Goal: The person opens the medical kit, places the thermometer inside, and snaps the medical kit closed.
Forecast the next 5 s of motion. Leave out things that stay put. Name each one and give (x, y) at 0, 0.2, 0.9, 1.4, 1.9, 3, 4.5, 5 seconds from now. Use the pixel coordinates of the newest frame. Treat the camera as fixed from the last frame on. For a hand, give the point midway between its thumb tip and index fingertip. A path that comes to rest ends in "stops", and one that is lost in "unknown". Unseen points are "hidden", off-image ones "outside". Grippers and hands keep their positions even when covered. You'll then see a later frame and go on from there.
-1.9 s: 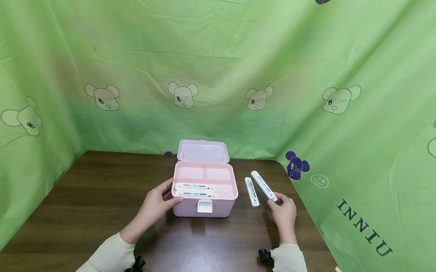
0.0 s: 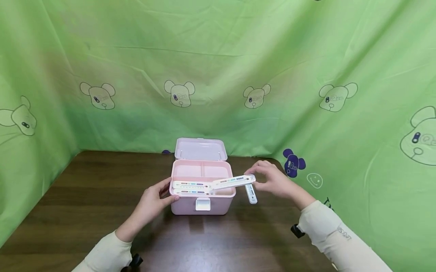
thermometer in white case: (233, 182) (229, 182) (218, 186) (211, 188) (201, 189) (194, 190) stops
right hand: (260, 180) (255, 179) (244, 182) (238, 186) (231, 187) (222, 190) (238, 171) (259, 170)

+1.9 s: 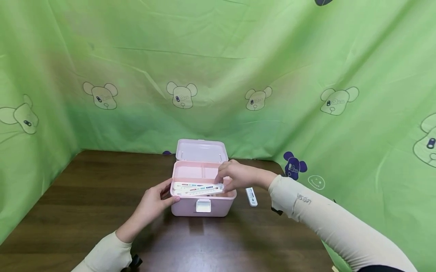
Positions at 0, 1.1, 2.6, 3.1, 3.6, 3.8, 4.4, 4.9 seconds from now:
thermometer in white case: (202, 190) (194, 191) stops
right hand: (232, 188) (223, 192) (240, 173) (260, 172) (269, 179) (270, 184) (266, 192) (263, 199)

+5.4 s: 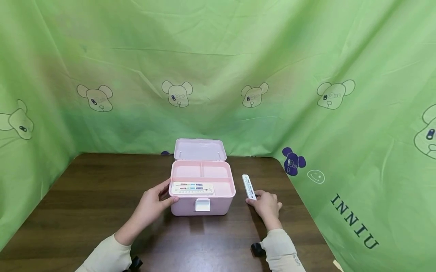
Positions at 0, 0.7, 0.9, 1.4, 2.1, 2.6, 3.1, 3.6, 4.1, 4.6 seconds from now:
thermometer in white case: (249, 187) (253, 185) (257, 181) (258, 170) (245, 168) (233, 175) (227, 176) (224, 177) (212, 178) (205, 180)
right hand: (262, 197) (270, 192) (275, 188) (279, 175) (268, 168) (255, 173) (249, 173) (248, 172) (237, 175) (231, 178)

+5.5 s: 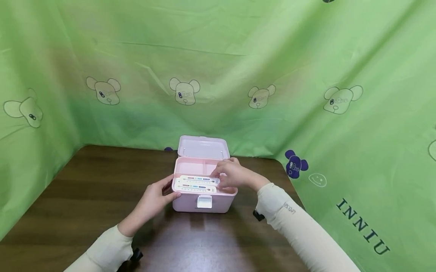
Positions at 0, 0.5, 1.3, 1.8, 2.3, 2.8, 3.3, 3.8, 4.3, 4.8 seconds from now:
left hand: (191, 183) (187, 177) (186, 159) (191, 154) stops
right hand: (227, 183) (225, 182) (234, 166) (239, 156) stops

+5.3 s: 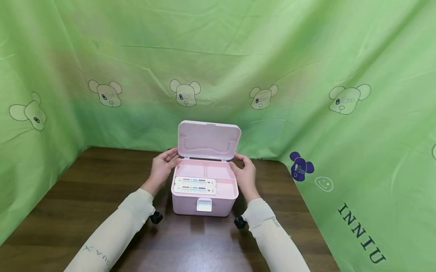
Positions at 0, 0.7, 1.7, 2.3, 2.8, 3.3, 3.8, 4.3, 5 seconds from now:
pink medical kit box: (205, 185) (205, 185) (205, 189) (204, 187) (204, 186) (203, 180) (202, 176) stops
left hand: (191, 153) (188, 152) (189, 160) (187, 170) (186, 178) (187, 175) (186, 173) (191, 175) (191, 175)
right hand: (244, 158) (251, 158) (251, 168) (249, 177) (246, 185) (243, 182) (241, 179) (242, 182) (216, 195)

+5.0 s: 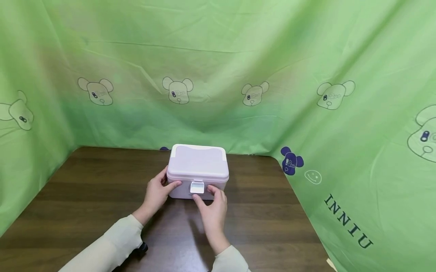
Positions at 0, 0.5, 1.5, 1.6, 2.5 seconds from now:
right hand: (212, 191) (207, 188) (209, 181) (209, 181) (209, 184)

